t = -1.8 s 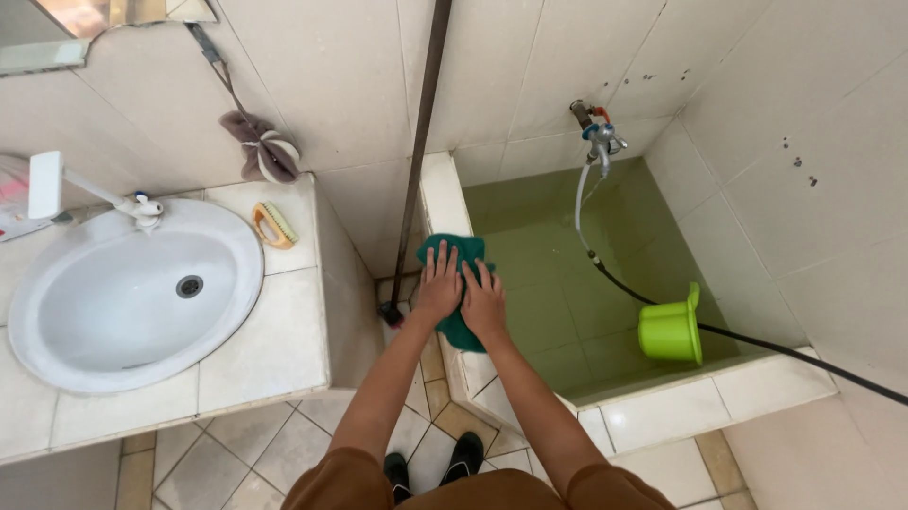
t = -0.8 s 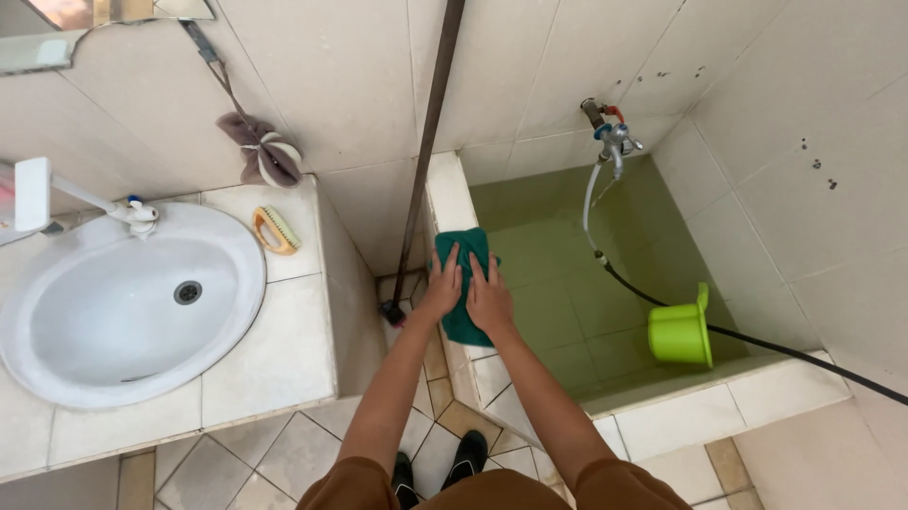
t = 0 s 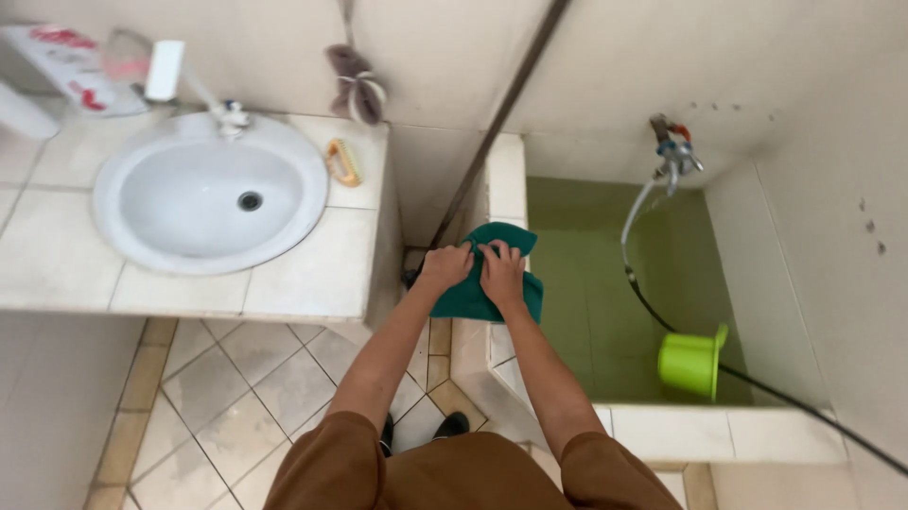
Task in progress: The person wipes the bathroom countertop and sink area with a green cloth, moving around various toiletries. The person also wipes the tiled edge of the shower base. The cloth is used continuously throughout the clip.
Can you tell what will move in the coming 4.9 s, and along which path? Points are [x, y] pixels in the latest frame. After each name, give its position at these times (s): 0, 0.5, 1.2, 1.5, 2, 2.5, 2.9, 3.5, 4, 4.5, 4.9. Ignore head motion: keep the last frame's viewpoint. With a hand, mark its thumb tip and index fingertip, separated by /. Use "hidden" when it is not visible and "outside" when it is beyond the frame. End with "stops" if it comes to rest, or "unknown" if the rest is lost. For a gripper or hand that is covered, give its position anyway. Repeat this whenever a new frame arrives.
green cleaning cloth: [487, 275] [324, 263] [331, 238] [327, 250] [317, 242] [322, 239] [317, 243] [229, 285] [226, 291] [150, 305] [100, 298]
left hand: [473, 256]/[470, 248] [317, 258]/[313, 229] [308, 243]/[308, 215] [299, 241]/[314, 218] [308, 245]/[317, 209] [313, 240]/[318, 207] [310, 246]/[314, 212] [218, 285]/[196, 257] [215, 299]/[202, 267] [126, 314]/[115, 285] [74, 308]/[69, 282]
right hand: [487, 259]/[479, 248] [345, 249]/[333, 239] [320, 245]/[323, 220] [311, 262]/[328, 241] [320, 253]/[330, 224] [319, 246]/[328, 219] [315, 256]/[320, 229] [238, 297]/[215, 264] [231, 303]/[220, 269] [144, 319]/[137, 288] [88, 312]/[91, 280]

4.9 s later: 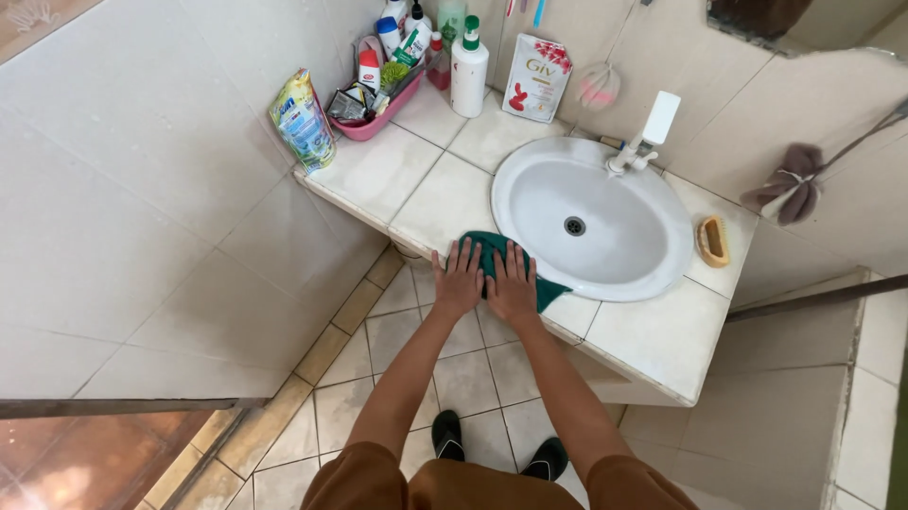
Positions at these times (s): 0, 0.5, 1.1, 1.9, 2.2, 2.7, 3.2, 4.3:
green cleaning cloth: [498, 269] [479, 254] [472, 241] [448, 208] [431, 200] [431, 192] [418, 159] [499, 187]
left hand: [481, 269]/[481, 245] [463, 254]/[464, 231] [456, 240]/[457, 215] [442, 214]/[435, 201] [425, 210]/[414, 190] [427, 204]/[420, 182] [413, 169]/[411, 148] [498, 198]/[509, 182]
right hand: [486, 277]/[494, 251] [470, 260]/[478, 235] [462, 242]/[465, 217] [441, 219]/[445, 192] [429, 207]/[432, 182] [432, 199]/[430, 176] [418, 163]/[420, 141] [498, 201]/[515, 178]

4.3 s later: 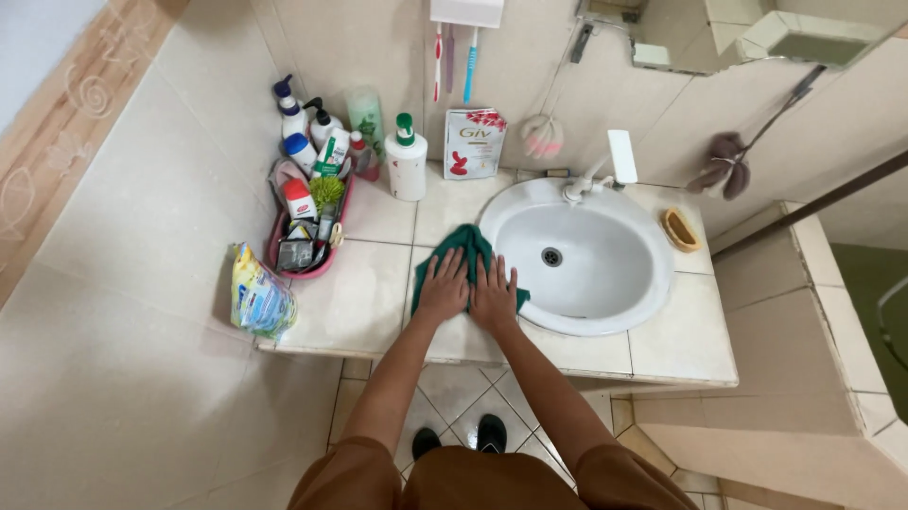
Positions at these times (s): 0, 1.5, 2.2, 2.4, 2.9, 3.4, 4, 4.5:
green cleaning cloth: [464, 269] [455, 249] [362, 266] [370, 266] [424, 254] [441, 257] [488, 328] [577, 363]
left hand: [467, 280]/[470, 259] [466, 258]/[462, 232] [365, 278]/[360, 259] [374, 276]/[361, 255] [426, 264]/[415, 239] [446, 271]/[440, 243] [472, 330]/[495, 314] [573, 372]/[596, 349]
right hand: [471, 286]/[476, 255] [471, 260]/[475, 232] [372, 277]/[363, 250] [386, 276]/[375, 252] [436, 256]/[438, 230] [456, 268]/[457, 242] [510, 345]/[518, 340] [603, 385]/[608, 347]

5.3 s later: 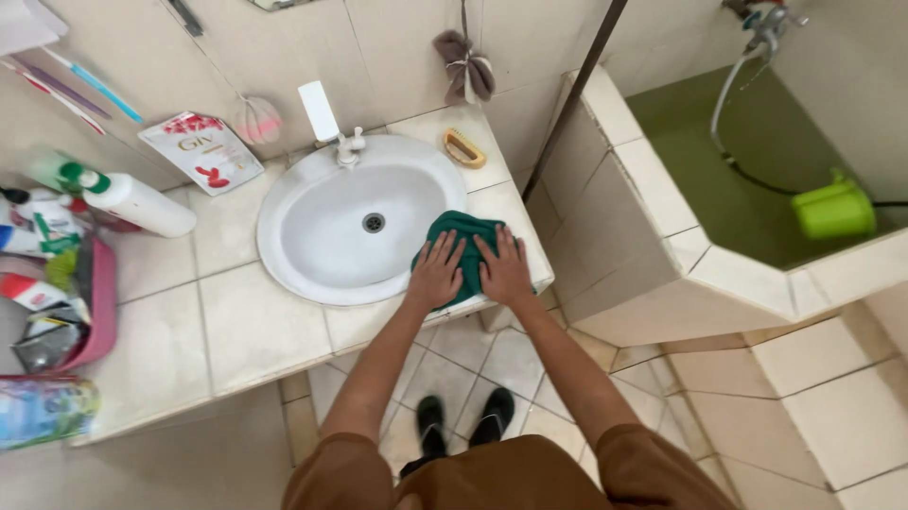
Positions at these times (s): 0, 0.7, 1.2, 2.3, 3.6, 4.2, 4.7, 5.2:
green cleaning cloth: [465, 252] [472, 221] [473, 248] [704, 275] [656, 203] [640, 184] [652, 210] [742, 277]
left hand: [461, 269]/[466, 238] [470, 235]/[474, 206] [481, 258]/[484, 237] [691, 261]/[702, 236] [636, 193]/[648, 170] [620, 170]/[628, 151] [644, 204]/[654, 180] [755, 293]/[770, 268]
right hand: [480, 265]/[474, 234] [481, 232]/[481, 206] [486, 273]/[488, 247] [699, 267]/[713, 241] [644, 202]/[655, 177] [628, 179]/[640, 156] [651, 215]/[661, 189] [782, 294]/[789, 271]

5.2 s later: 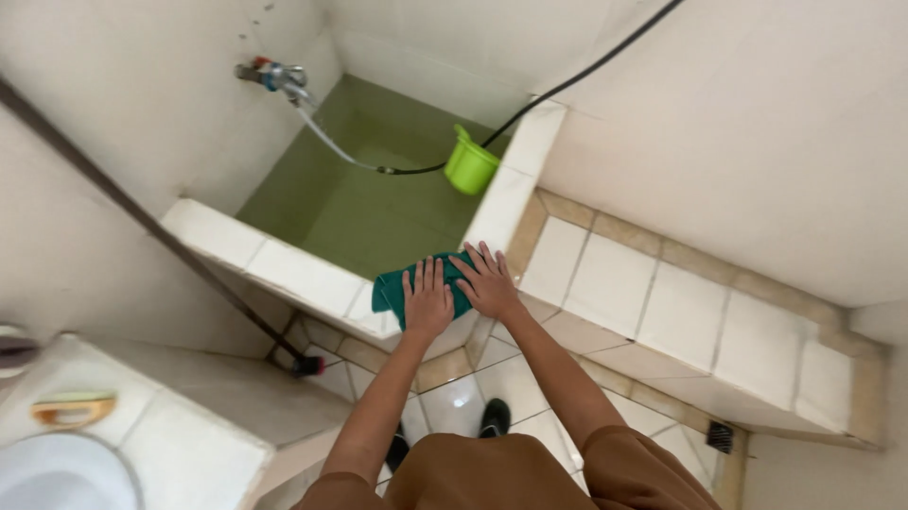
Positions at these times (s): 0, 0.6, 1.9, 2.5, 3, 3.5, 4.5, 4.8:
green cleaning cloth: [426, 286] [473, 260] [518, 192] [530, 180] [536, 167] [537, 171] [440, 294] [356, 308]
left hand: [448, 287]/[440, 259] [483, 264]/[482, 234] [513, 194]/[516, 166] [522, 184]/[521, 157] [522, 169]/[516, 147] [522, 177]/[512, 155] [413, 318]/[407, 287] [342, 344]/[326, 319]
right hand: [456, 281]/[448, 258] [487, 256]/[495, 227] [516, 187]/[524, 165] [527, 174]/[532, 153] [529, 158]/[530, 137] [526, 166]/[525, 145] [418, 308]/[415, 279] [345, 335]/[325, 306]

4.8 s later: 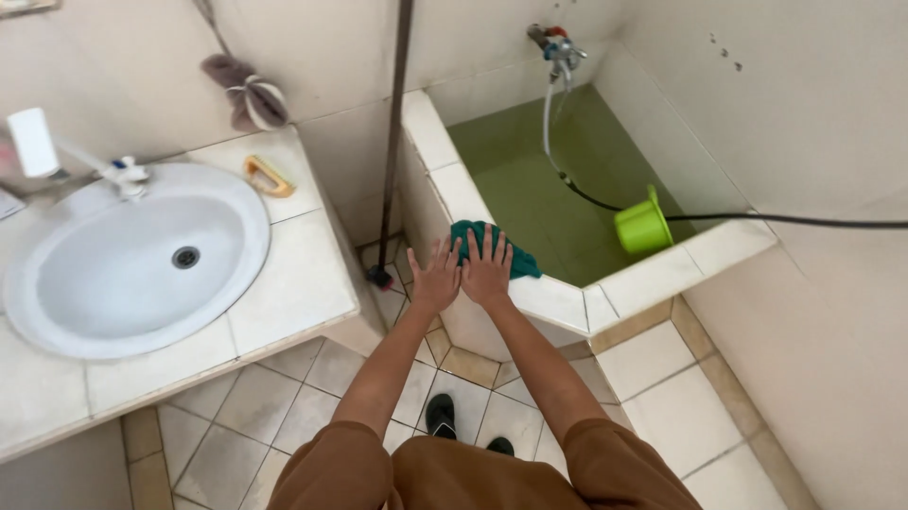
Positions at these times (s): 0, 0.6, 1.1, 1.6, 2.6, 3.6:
green cleaning cloth: [490, 249] [487, 228] [473, 199] [465, 193] [369, 254] [275, 281]
left hand: [460, 266]/[463, 239] [467, 237]/[467, 211] [461, 208]/[459, 180] [459, 206]/[453, 179] [345, 272]/[337, 237] [266, 296]/[248, 270]
right hand: [464, 262]/[469, 230] [471, 241]/[474, 210] [466, 210]/[468, 181] [464, 208]/[463, 179] [363, 270]/[357, 245] [256, 296]/[248, 258]

